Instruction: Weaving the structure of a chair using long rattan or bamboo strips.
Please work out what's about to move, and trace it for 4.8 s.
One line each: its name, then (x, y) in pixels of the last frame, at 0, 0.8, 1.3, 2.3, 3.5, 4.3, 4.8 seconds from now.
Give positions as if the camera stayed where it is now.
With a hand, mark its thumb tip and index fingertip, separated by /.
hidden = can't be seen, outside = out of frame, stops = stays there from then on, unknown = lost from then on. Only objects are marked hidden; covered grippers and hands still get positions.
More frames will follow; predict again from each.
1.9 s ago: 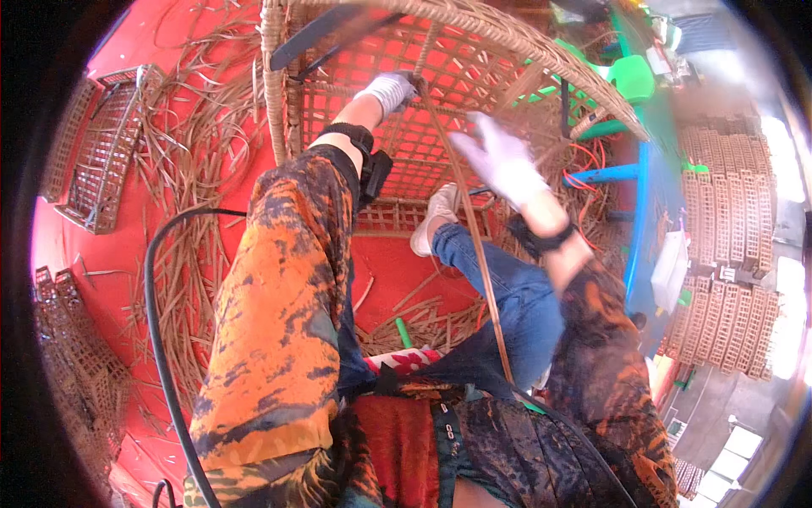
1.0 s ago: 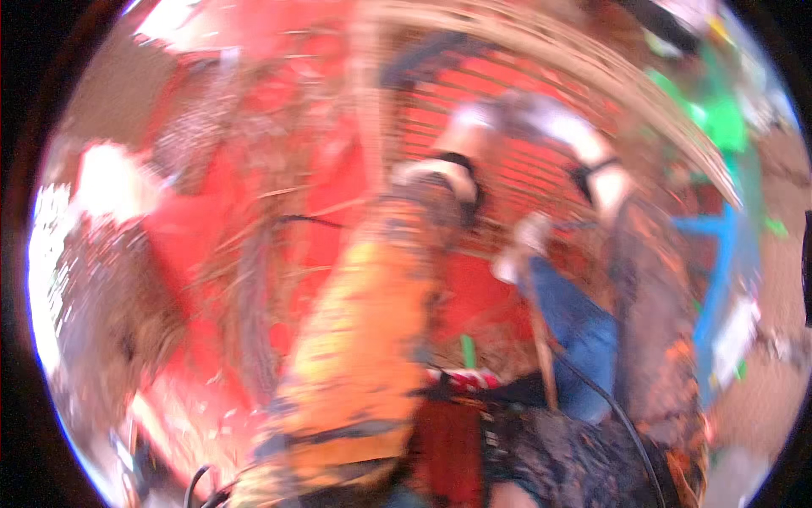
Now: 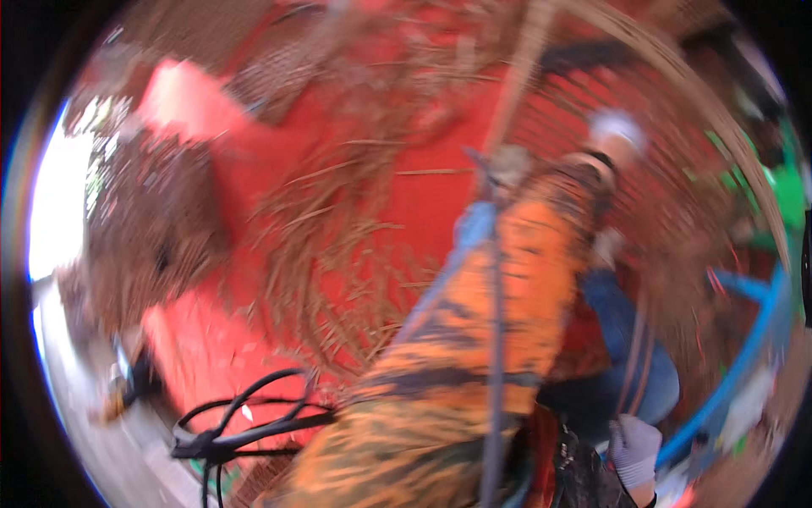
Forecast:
long brown rattan strip: (638, 349) (609, 285) (565, 288) (560, 298) (630, 317) (601, 254) (587, 209)
woven rattan chair frame: (641, 146) (621, 149) (624, 148) (627, 138) (634, 151) (622, 147) (629, 151)
left hand: (633, 142)/(627, 139) (618, 134)/(620, 129) (618, 128)/(610, 123) (606, 106)/(584, 102) (607, 119)/(611, 119) (613, 134)/(589, 126) (598, 126)/(594, 118)
right hand: (615, 429)/(618, 423) (628, 149)/(632, 149) (588, 194)/(588, 189) (616, 164)/(622, 167) (672, 354)/(672, 339) (621, 132)/(614, 124) (627, 162)/(630, 163)

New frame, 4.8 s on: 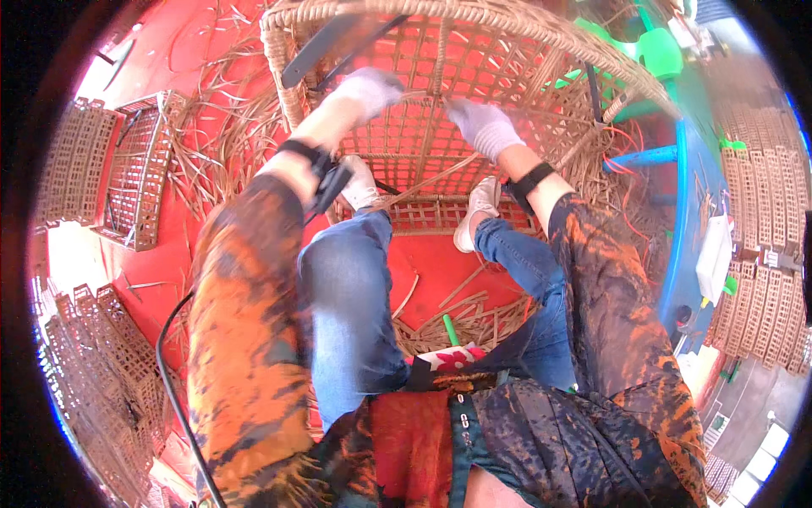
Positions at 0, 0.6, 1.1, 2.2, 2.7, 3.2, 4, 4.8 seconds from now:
long brown rattan strip: (431, 180) (454, 117) (454, 202) (480, 203) (444, 129) (391, 165) (432, 195) (465, 198)
left hand: (400, 100)/(398, 93) (191, 359)/(186, 350) (461, 122)/(453, 133) (424, 106)/(422, 106) (432, 97)/(431, 102) (426, 101)/(424, 105) (422, 107)/(427, 114) (428, 105)/(421, 102)
right hand: (450, 115)/(457, 113) (467, 144)/(471, 147) (468, 322)/(470, 318) (474, 123)/(479, 124) (454, 159)/(461, 157) (388, 195)/(390, 197) (434, 102)/(431, 100) (450, 300)/(452, 297)

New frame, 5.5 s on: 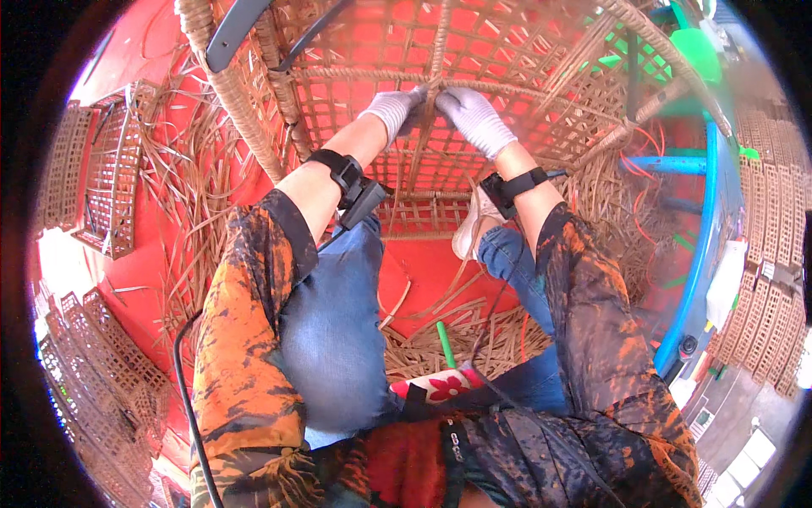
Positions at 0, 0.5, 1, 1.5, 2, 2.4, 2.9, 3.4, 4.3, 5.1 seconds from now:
long brown rattan strip: (409, 171) (435, 243) (392, 206) (473, 209) (381, 190) (470, 230) (381, 206) (385, 233) (468, 214) (453, 238)
left hand: (420, 92)/(423, 110) (431, 104)/(422, 94) (426, 99)/(428, 117) (424, 106)/(420, 106) (432, 116)/(426, 122) (423, 115)/(417, 112) (431, 117)/(421, 131) (419, 115)/(423, 119) (424, 126)/(421, 120) (443, 145)/(427, 131)
right hand: (435, 103)/(431, 106) (427, 378)/(430, 374) (444, 115)/(447, 107) (465, 312)/(460, 301) (456, 133)/(456, 125) (451, 333)/(452, 328) (455, 137)/(459, 133) (481, 208)/(481, 196) (451, 329)/(446, 323) (435, 362)/(432, 355)

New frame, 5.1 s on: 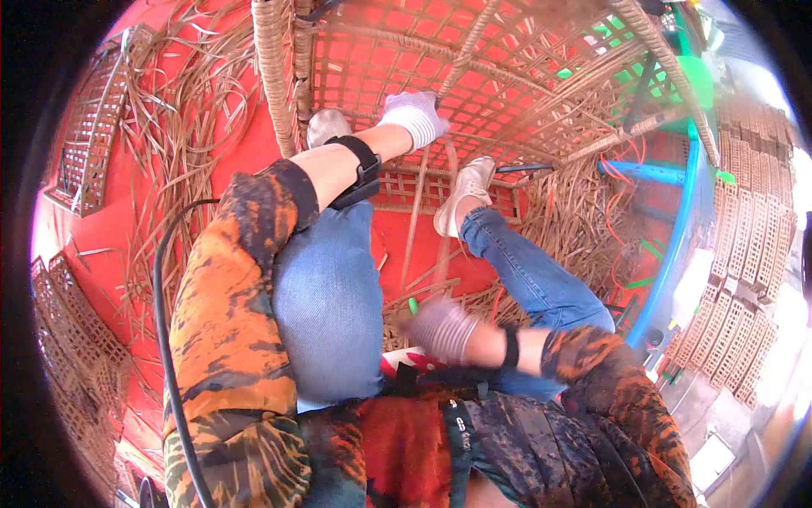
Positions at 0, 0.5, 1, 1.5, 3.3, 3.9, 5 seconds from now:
long brown rattan strip: (447, 210) (370, 177) (385, 182) (414, 205) (387, 208) (399, 197) (371, 223)
woven rattan chair frame: (467, 76) (462, 83) (468, 75) (472, 50) (436, 90) (443, 87) (454, 87)
left hand: (446, 120)/(430, 105) (423, 106)/(416, 109) (422, 122)/(416, 121) (443, 124)/(433, 117) (431, 117)/(417, 109) (409, 112)/(410, 107) (417, 118)/(416, 114)
right hand: (417, 334)/(414, 327) (453, 108)/(436, 94) (426, 114)/(426, 102) (415, 302)/(419, 301) (373, 325)/(380, 319) (435, 113)/(426, 101) (448, 223)/(448, 219)

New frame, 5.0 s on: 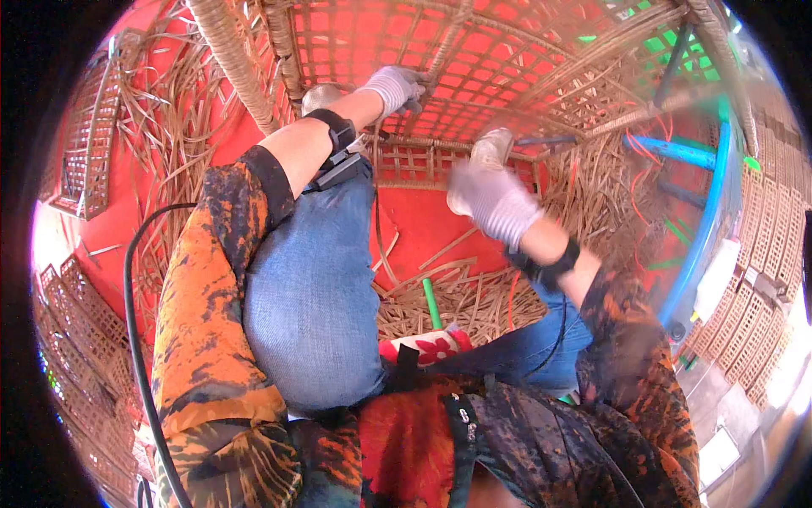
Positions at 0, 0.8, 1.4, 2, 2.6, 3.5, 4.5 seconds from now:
long brown rattan strip: (377, 203) (428, 171) (428, 216) (409, 161) (439, 190) (406, 151) (398, 147)
woven rattan chair frame: (463, 53) (466, 55) (466, 55) (462, 52) (469, 53) (439, 42) (439, 59)
left hand: (422, 88)/(422, 84) (416, 102)/(422, 98) (422, 87)/(423, 78) (410, 81)/(399, 78) (428, 111)/(413, 105) (378, 81)/(372, 81) (395, 97)/(388, 95)
right hand: (458, 203)/(460, 199) (432, 98)/(441, 86) (437, 336)/(437, 330) (426, 95)/(415, 85) (421, 289)/(423, 288) (415, 67)/(427, 69) (432, 93)/(435, 92)

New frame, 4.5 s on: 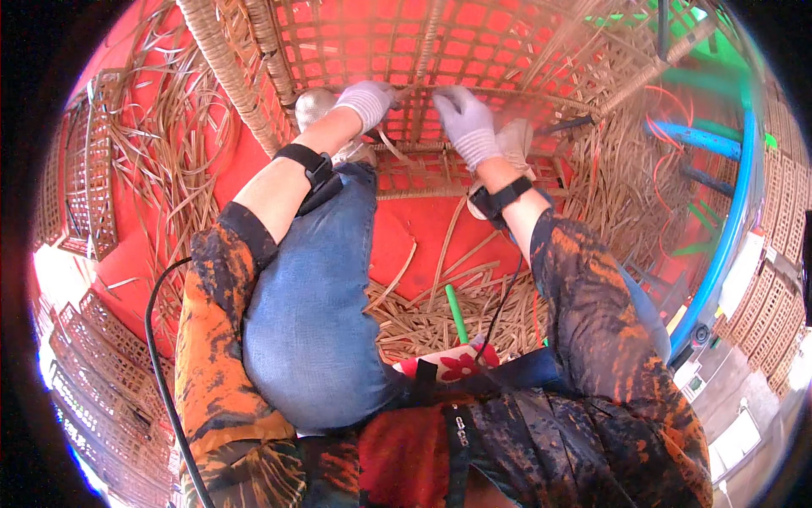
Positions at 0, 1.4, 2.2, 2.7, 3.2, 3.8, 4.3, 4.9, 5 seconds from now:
long brown rattan strip: (403, 159) (453, 220) (449, 223) (412, 254) (417, 223) (457, 214) (448, 194) (418, 123) (432, 140)
woven rattan chair frame: (438, 57) (418, 57) (419, 72) (430, 64) (444, 64) stops
left hand: (395, 104)/(387, 102) (386, 98)/(401, 100) (410, 108)/(410, 120) (412, 94)/(415, 98) (416, 101)/(412, 97) (419, 101)/(417, 119) (432, 111)/(409, 100) (415, 105)/(416, 114) (419, 105)/(421, 115)
right hand: (434, 98)/(437, 95) (415, 101)/(415, 90) (423, 99)/(422, 117) (435, 116)/(443, 123) (436, 337)/(437, 334) (427, 104)/(424, 112) (453, 293)/(453, 290) (443, 104)/(432, 105) (429, 104)/(420, 108)

